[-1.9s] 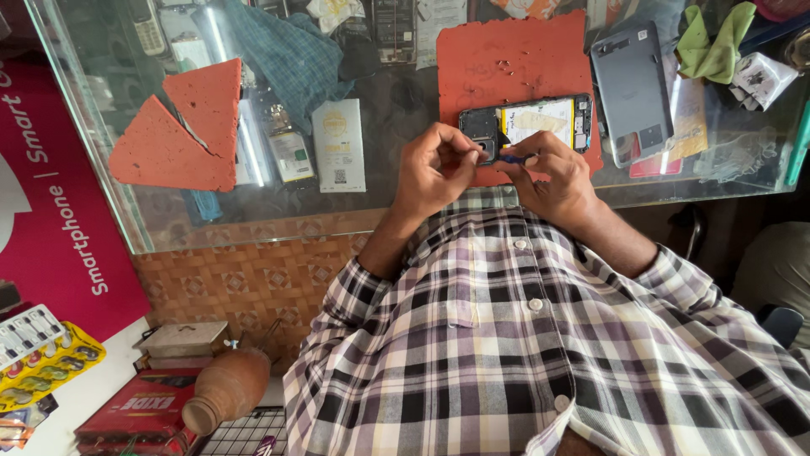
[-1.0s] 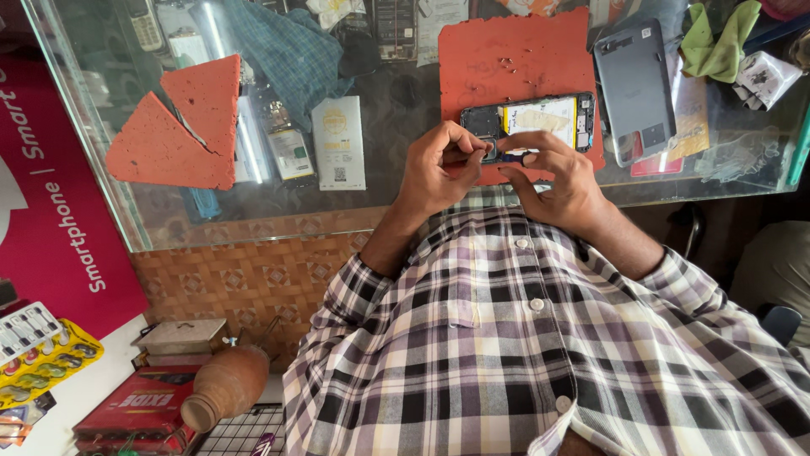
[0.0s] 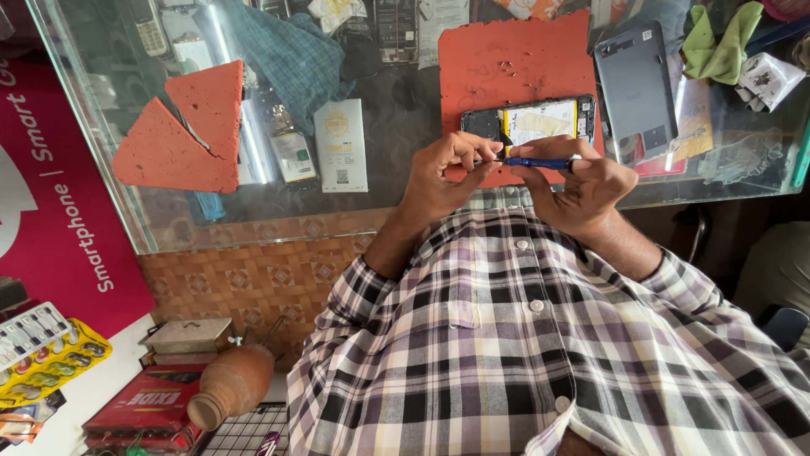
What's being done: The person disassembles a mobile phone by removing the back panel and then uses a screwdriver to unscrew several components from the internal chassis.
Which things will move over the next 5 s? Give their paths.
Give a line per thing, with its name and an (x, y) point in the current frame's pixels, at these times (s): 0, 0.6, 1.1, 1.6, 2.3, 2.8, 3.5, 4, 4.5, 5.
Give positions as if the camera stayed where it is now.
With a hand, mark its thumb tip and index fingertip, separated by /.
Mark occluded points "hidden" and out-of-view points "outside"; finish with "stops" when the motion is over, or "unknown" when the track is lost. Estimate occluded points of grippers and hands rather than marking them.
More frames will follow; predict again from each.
blue precision screwdriver: (539, 162) (485, 100) (480, 103) (474, 101) (473, 103) (466, 105) (472, 104) (470, 110) (484, 107) (477, 105)
left hand: (489, 162)/(466, 166) (453, 134)/(448, 100) (453, 136)/(446, 108) (462, 128)/(430, 102) (464, 128)/(434, 102) (465, 129)/(433, 102) (484, 168)/(445, 98) stops
right hand: (518, 166)/(577, 157) (482, 100)/(498, 79) (477, 107)/(489, 88) (457, 100)/(475, 70) (459, 106)/(473, 81) (467, 112)/(477, 91) (455, 111)/(473, 92) (455, 114)/(473, 95) (452, 114)/(486, 93) (463, 109)/(476, 90)

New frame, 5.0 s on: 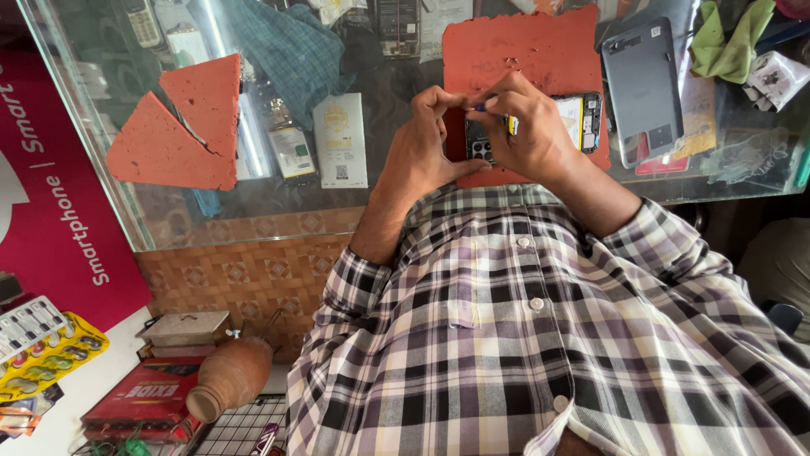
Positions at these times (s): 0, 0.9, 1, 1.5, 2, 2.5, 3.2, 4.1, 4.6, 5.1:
blue precision screwdriver: (482, 106) (546, 80) (608, 69) (666, 106) (656, 112) (619, 127) (603, 150) (579, 156) (529, 115) (518, 106)
left hand: (487, 163)/(445, 96) (485, 154)/(457, 91) (478, 108)/(470, 83) (493, 69)/(492, 64) (507, 59)/(500, 60) (511, 104)/(507, 96) (524, 150)/(497, 128) (524, 143)/(495, 124) (511, 124)/(485, 97) (489, 128)/(489, 92)
right hand: (467, 110)/(481, 92) (524, 93)/(574, 72) (574, 80)/(644, 65) (644, 109)/(714, 101) (633, 118)/(703, 110) (599, 133)/(679, 126) (573, 158)/(675, 152) (560, 157)/(604, 149) (531, 123)/(550, 106) (528, 119)/(537, 102)

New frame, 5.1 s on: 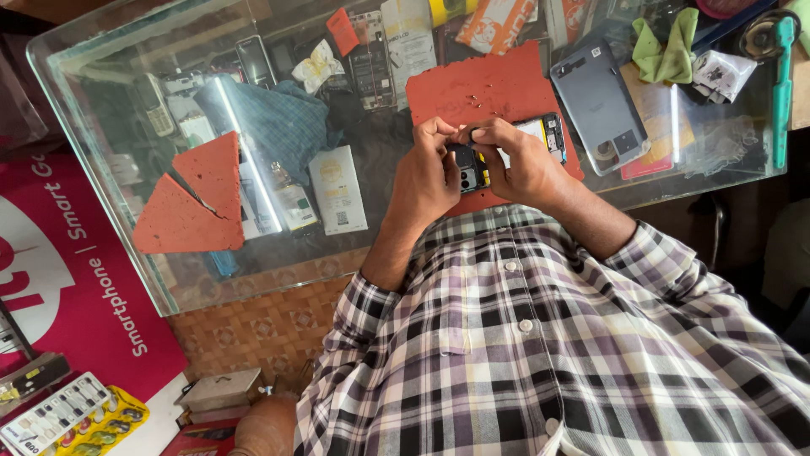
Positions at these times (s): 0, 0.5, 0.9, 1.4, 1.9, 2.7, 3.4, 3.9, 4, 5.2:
blue precision screwdriver: (470, 136) (465, 137) (467, 138) (464, 134) (467, 143) (469, 140) (470, 139) (479, 130) (534, 109) (669, 147)
left hand: (454, 157)/(444, 127) (461, 154)/(440, 126) (460, 154)/(442, 126) (461, 150)/(443, 125) (458, 152)/(441, 126) (444, 145)/(439, 122) (449, 146)/(442, 125) (447, 138)/(441, 121) (452, 128)/(450, 114) (480, 121)/(477, 129)
right hand: (484, 145)/(482, 131) (470, 147)/(475, 131) (468, 149)/(475, 132) (469, 146)/(476, 126) (463, 152)/(481, 130) (463, 150)/(477, 131) (470, 152)/(486, 137) (471, 139)/(490, 116) (509, 113)/(564, 88) (640, 150)/(708, 150)

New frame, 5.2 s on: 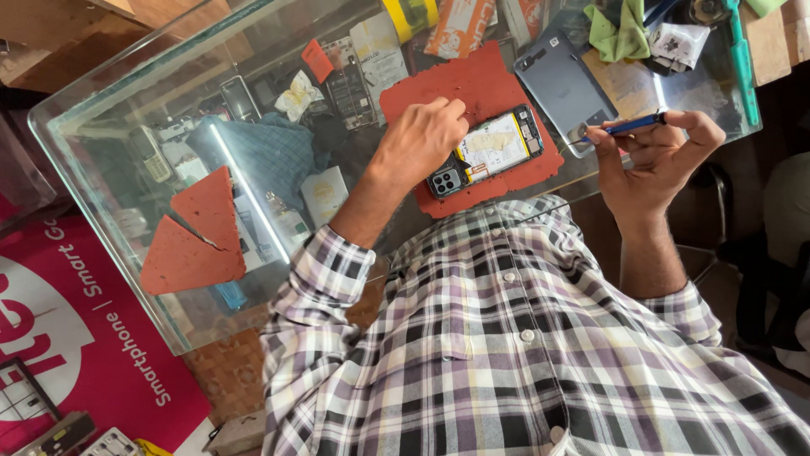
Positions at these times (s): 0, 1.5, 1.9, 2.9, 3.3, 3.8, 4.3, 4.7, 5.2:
blue precision screwdriver: (629, 125) (577, 146) (555, 163) (517, 175) (514, 169) (517, 165) (522, 177) (528, 160) (537, 163)
left hand: (445, 128)/(443, 136) (495, 170)/(490, 162) (505, 169)/(495, 162) (491, 167)/(496, 192) (498, 166)/(491, 186) (475, 162)/(484, 191) (489, 162)/(496, 189) (495, 170)/(494, 172) (498, 177)/(495, 166)
right hand: (603, 132)/(666, 123) (547, 154)/(616, 134) (530, 164)/(592, 157) (509, 179)/(507, 163) (508, 177)/(516, 161) (497, 173)/(501, 165) (509, 175)/(510, 163) (511, 166)/(521, 161) (511, 171)/(519, 165)

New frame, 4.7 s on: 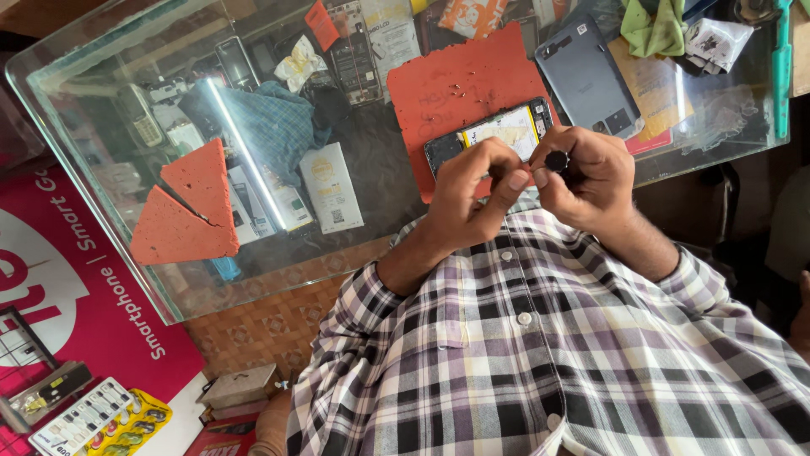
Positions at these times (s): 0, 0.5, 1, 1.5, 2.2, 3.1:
blue precision screwdriver: (556, 162) (565, 166) (565, 161) (560, 154) (651, 131) (543, 150)
left hand: (522, 173)/(520, 174) (522, 179)/(522, 168) (523, 177)/(524, 165) (516, 180)/(507, 170) (520, 150)/(526, 141) (526, 138)/(521, 130)
right hand: (536, 167)/(547, 163) (536, 172)/(546, 166) (545, 166)/(546, 161) (553, 162)/(551, 158) (629, 124)/(675, 112) (535, 150)/(574, 148)

